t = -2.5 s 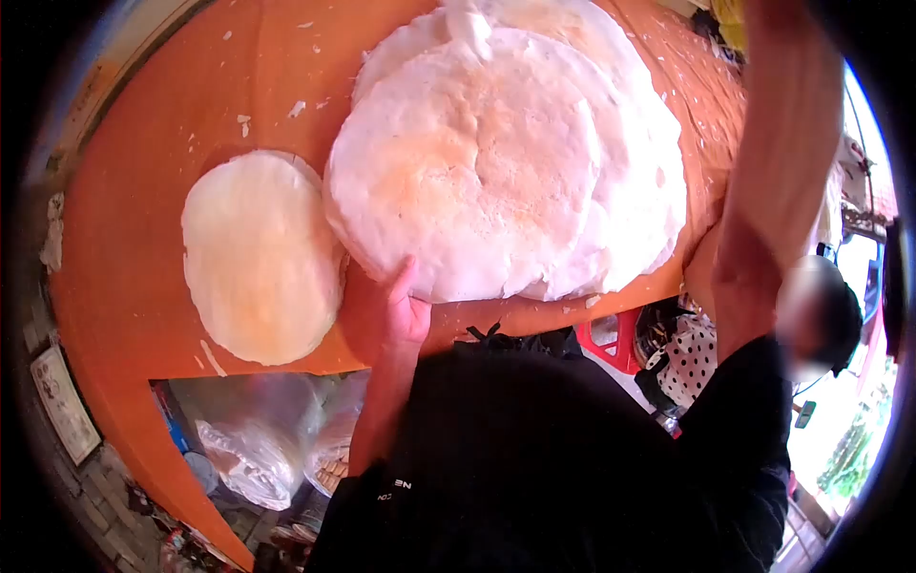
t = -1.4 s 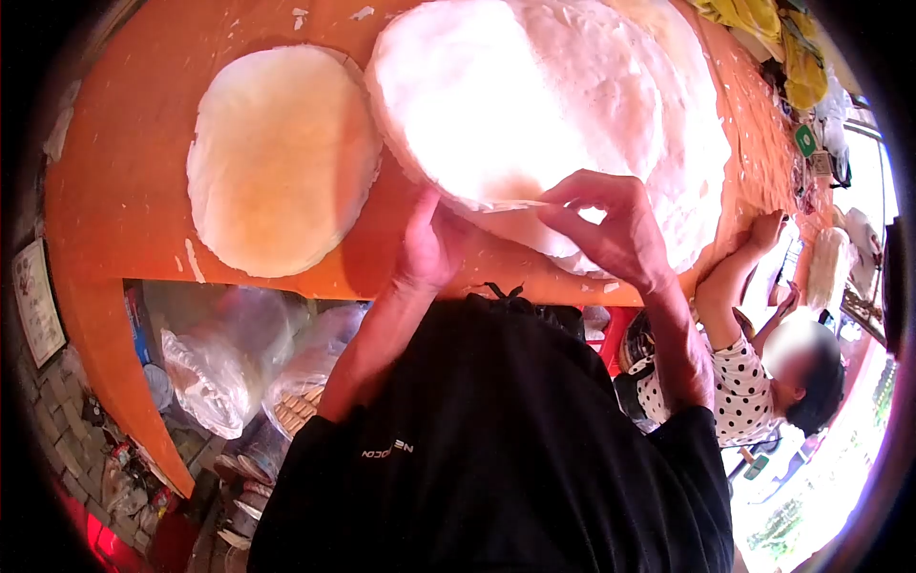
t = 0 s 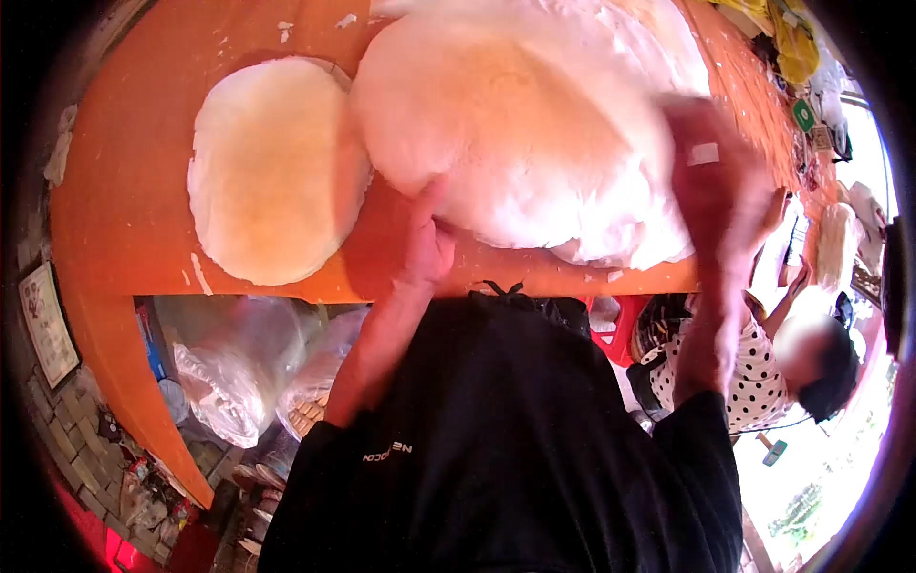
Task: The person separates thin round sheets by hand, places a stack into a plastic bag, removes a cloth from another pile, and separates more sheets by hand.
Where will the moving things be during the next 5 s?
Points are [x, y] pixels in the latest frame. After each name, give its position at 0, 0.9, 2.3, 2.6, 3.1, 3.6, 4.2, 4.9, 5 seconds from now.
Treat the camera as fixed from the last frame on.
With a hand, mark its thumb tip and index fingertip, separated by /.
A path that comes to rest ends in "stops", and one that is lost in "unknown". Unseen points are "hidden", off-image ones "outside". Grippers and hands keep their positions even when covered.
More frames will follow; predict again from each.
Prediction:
bunch of thin round white sheets: [508, 126] [523, 121] [266, 178] [272, 173] [277, 168] stops
bunch of thin round white sheets: hidden hidden [547, 107] [547, 107] [547, 107] [576, 120] [599, 80] [679, 85] [698, 65]
left hand: [442, 179]/[439, 153] [446, 183]/[419, 154] [228, 267]/[223, 255] [213, 256]/[212, 249] [192, 233]/[183, 227] [483, 182]/[488, 178] [504, 146]/[521, 142] [550, 109]/[580, 117] [555, 100]/[585, 107]
right hand: [670, 133]/[662, 115] [586, 231]/[565, 238] [339, 169]/[345, 151] [347, 157]/[362, 128] [608, 206]/[639, 178] [674, 197]/[668, 195] [675, 162]/[672, 143] [718, 102]/[718, 95] [729, 111]/[726, 104]

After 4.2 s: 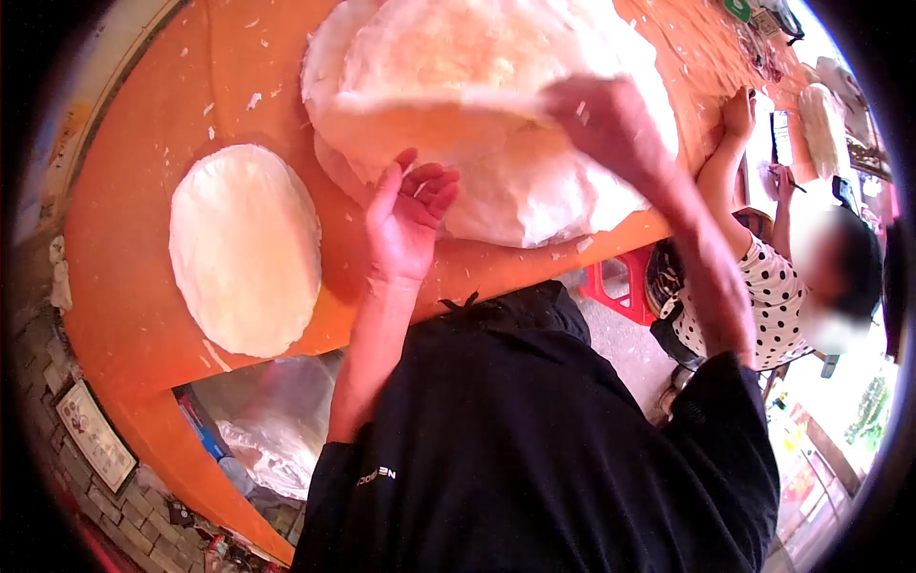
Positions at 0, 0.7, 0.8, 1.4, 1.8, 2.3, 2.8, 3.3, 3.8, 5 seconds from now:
bunch of thin round white sheets: [458, 64] [534, 26] outside [501, 78] [489, 107] [485, 114] [466, 121] [458, 123] [454, 128] [228, 263]
left hand: [394, 170]/[412, 158] [425, 115]/[464, 107] [423, 106]/[462, 96] [386, 151]/[400, 128] [359, 168]/[402, 142] [388, 179]/[396, 162] [372, 189]/[369, 174] [366, 201]/[370, 186] [328, 203]/[357, 173] [208, 343]/[204, 325]
right hand: [570, 109]/[555, 91] [575, 23]/[574, 15] [573, 25]/[569, 19] [597, 29]/[592, 28] [472, 199]/[477, 193] [596, 40]/[593, 43] outside/[601, 6] unknown

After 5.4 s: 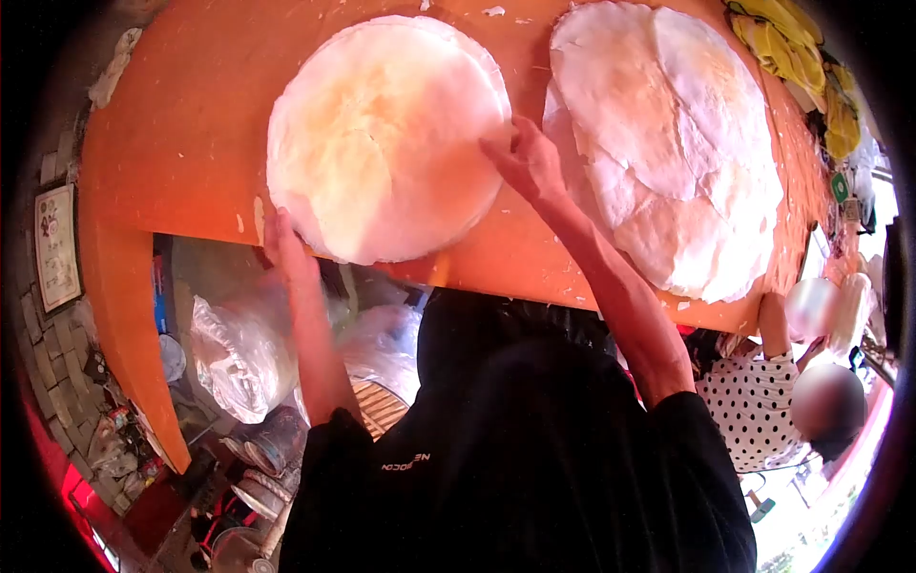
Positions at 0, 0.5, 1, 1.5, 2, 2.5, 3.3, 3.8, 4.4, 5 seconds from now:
bunch of thin round white sheets: [711, 89] [711, 89] [711, 89] [711, 89] [706, 93] [718, 98] [713, 151] [790, 146] [662, 99] [650, 96]
left hand: [285, 209]/[281, 201] [296, 201]/[283, 194] [333, 180]/[321, 168] [627, 195]/[619, 175] [695, 144]/[686, 142] [737, 149]/[732, 155] [702, 167]/[698, 158] [639, 159]/[637, 159] [619, 150]/[616, 150] [618, 140]/[630, 144]
right hand: [488, 146]/[510, 128] [492, 141]/[501, 143] [723, 159]/[739, 145] [731, 163]/[733, 133] [769, 162]/[770, 162] [778, 143]/[778, 150] [749, 248]/[768, 239] [825, 180]/[823, 170] [716, 163]/[711, 155] [667, 161]/[664, 139]

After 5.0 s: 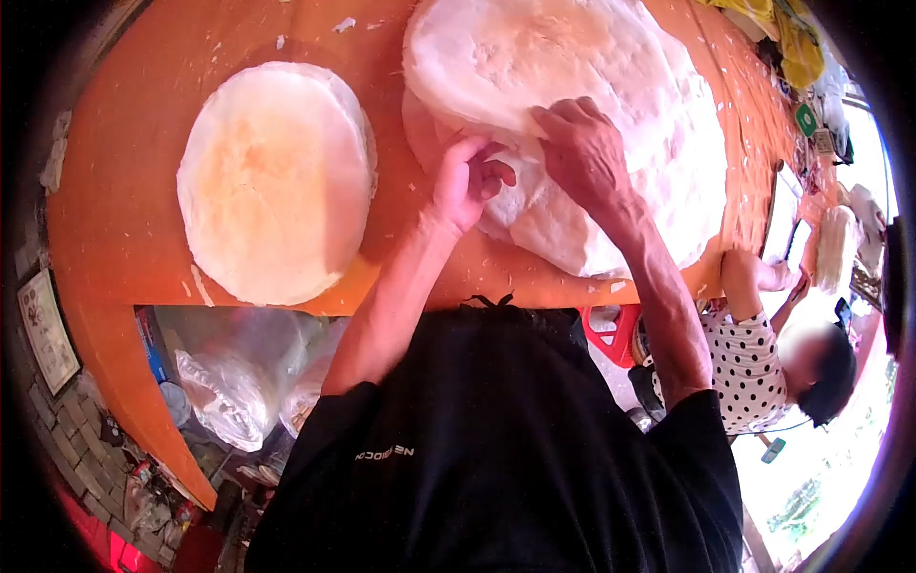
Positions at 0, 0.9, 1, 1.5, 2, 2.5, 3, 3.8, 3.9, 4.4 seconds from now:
bunch of thin round white sheets: [532, 64] [536, 57] [544, 43] [593, 72] [581, 95] [566, 97] [547, 125] [585, 172] [597, 162] [560, 155]
left hand: [482, 136]/[500, 135] [486, 148]/[489, 147] [493, 139]/[493, 142] [500, 132]/[504, 122] [477, 156]/[476, 144] [469, 174]/[480, 163] [472, 186]/[484, 169] [437, 221]/[458, 195] [436, 212]/[461, 187] [385, 205]/[429, 172]
right hand: [546, 145]/[539, 119] [606, 134]/[588, 121] [619, 132]/[600, 115] unknown

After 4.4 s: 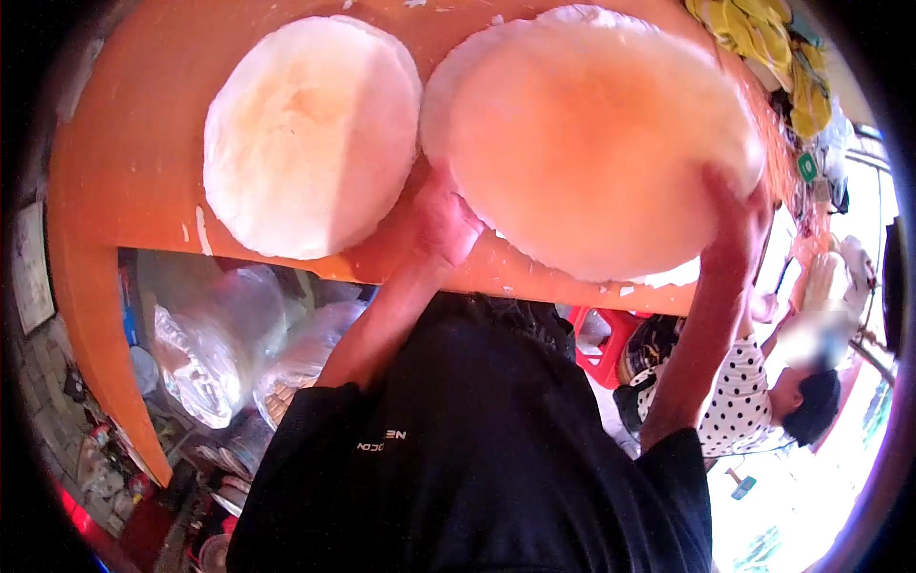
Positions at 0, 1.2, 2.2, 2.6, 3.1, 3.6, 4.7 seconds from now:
bunch of thin round white sheets: [601, 150] [540, 176] [303, 138] [303, 136] [306, 133] [306, 142] [318, 133]
left hand: [440, 160]/[480, 145] [472, 233]/[453, 193] [222, 214]/[223, 210] [209, 206]/[211, 195] [214, 201]/[209, 196] [211, 204]/[213, 196] [431, 195]/[435, 182]
right hand: [715, 166]/[725, 142] [671, 214]/[653, 208] [394, 139]/[413, 116] [379, 85]/[405, 56] [370, 53]/[397, 64] [382, 62]/[396, 41] [654, 266]/[660, 234]

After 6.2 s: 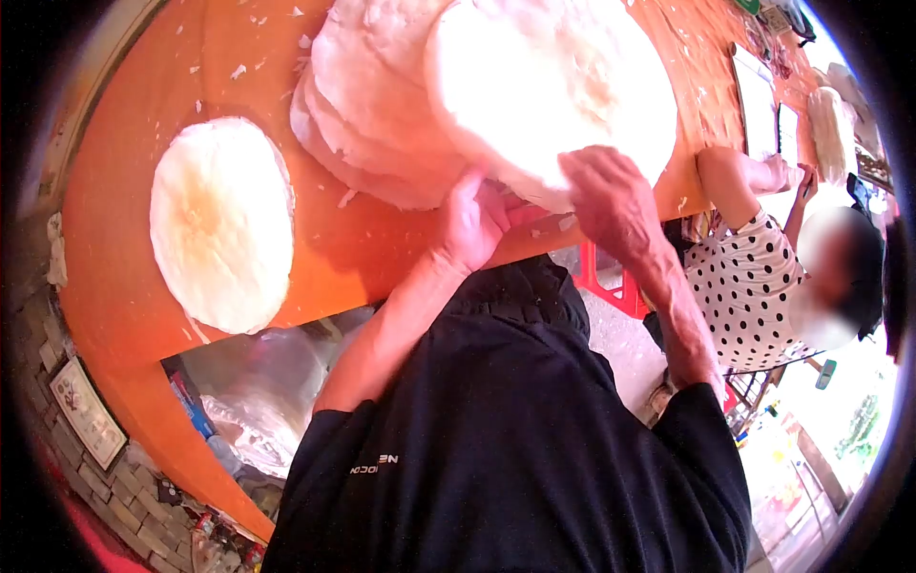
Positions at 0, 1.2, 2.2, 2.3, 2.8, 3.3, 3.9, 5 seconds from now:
bunch of thin round white sheets: [551, 93] [503, 25] [486, 28] [484, 29] [531, 46] [510, 60] [486, 64] [465, 40]
left hand: [482, 157]/[521, 150] [451, 93]/[450, 90] [466, 60]/[474, 51] [472, 59]/[480, 51] [470, 123]/[491, 122] [440, 140]/[453, 135] [418, 143]/[449, 131] [390, 145]/[390, 143]
right hand: [577, 196]/[567, 163] [555, 62]/[532, 47] [477, 77]/[490, 49] [497, 75]/[497, 48] unknown

